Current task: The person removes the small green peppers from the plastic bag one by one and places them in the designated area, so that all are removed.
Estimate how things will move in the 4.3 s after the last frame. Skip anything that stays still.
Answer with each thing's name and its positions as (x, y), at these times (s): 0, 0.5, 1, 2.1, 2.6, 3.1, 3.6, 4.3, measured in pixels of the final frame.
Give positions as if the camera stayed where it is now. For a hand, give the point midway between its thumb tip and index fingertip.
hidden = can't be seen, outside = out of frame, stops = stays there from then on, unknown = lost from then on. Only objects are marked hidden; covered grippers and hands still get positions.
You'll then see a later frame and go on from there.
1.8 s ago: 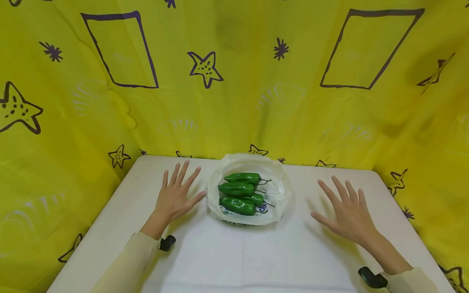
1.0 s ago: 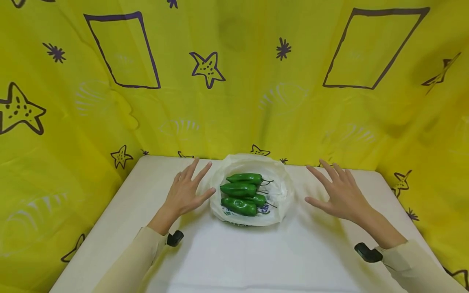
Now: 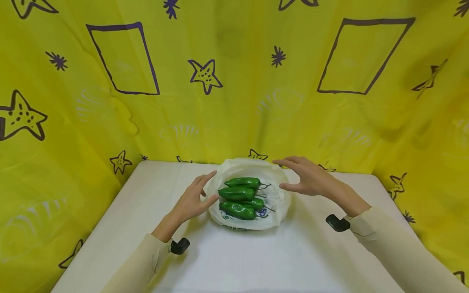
small green pepper: (244, 182) (244, 182) (244, 182) (244, 183) (243, 182) (243, 181) (246, 178) (247, 171)
right hand: (281, 175) (265, 174) (251, 174) (245, 183) (245, 183) (245, 181) (249, 178) (250, 172)

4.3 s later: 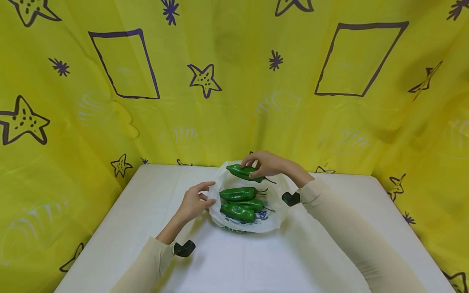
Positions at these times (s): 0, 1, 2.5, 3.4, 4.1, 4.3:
small green pepper: (246, 173) (278, 168) (312, 181) (310, 190) stops
right hand: (250, 174) (283, 169) (316, 182) (313, 189) stops

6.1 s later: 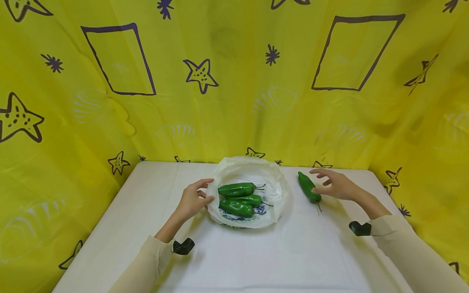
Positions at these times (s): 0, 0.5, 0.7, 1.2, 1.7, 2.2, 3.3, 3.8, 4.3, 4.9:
right hand: (315, 182) (316, 178) (315, 176) (307, 170) (294, 168) (276, 167) (242, 177) (238, 184) (236, 189) (236, 190)

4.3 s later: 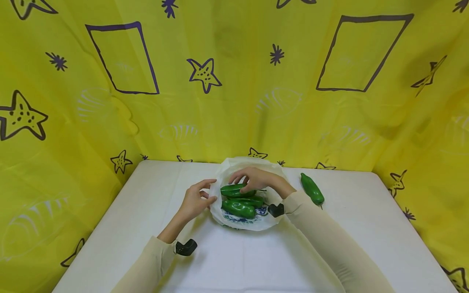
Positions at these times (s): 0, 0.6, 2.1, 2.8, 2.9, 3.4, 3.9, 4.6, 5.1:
small green pepper: (238, 190) (238, 191) (243, 186) (247, 178) (248, 177) (256, 173) (267, 170) (289, 169) (301, 170)
right hand: (238, 189) (238, 191) (246, 185) (251, 178) (251, 178) (258, 173) (270, 170) (292, 169) (305, 170)

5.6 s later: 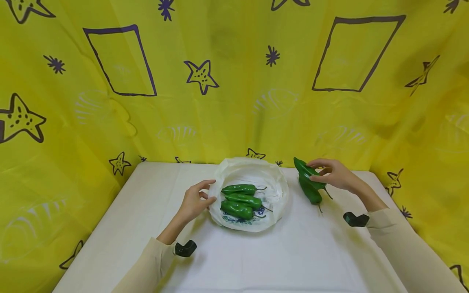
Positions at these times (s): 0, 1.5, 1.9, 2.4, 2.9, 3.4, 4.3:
small green pepper: (309, 174) (325, 185) (325, 187) stops
right hand: (312, 173) (328, 184) (328, 186) (327, 188) (327, 188) (327, 188) (332, 185)

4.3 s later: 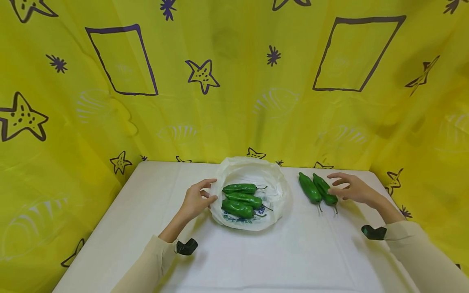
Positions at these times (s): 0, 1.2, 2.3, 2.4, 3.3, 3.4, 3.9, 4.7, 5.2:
right hand: (332, 185) (330, 172) (310, 167) (306, 167) (275, 163) (271, 164) (257, 167) (239, 179) (238, 186)

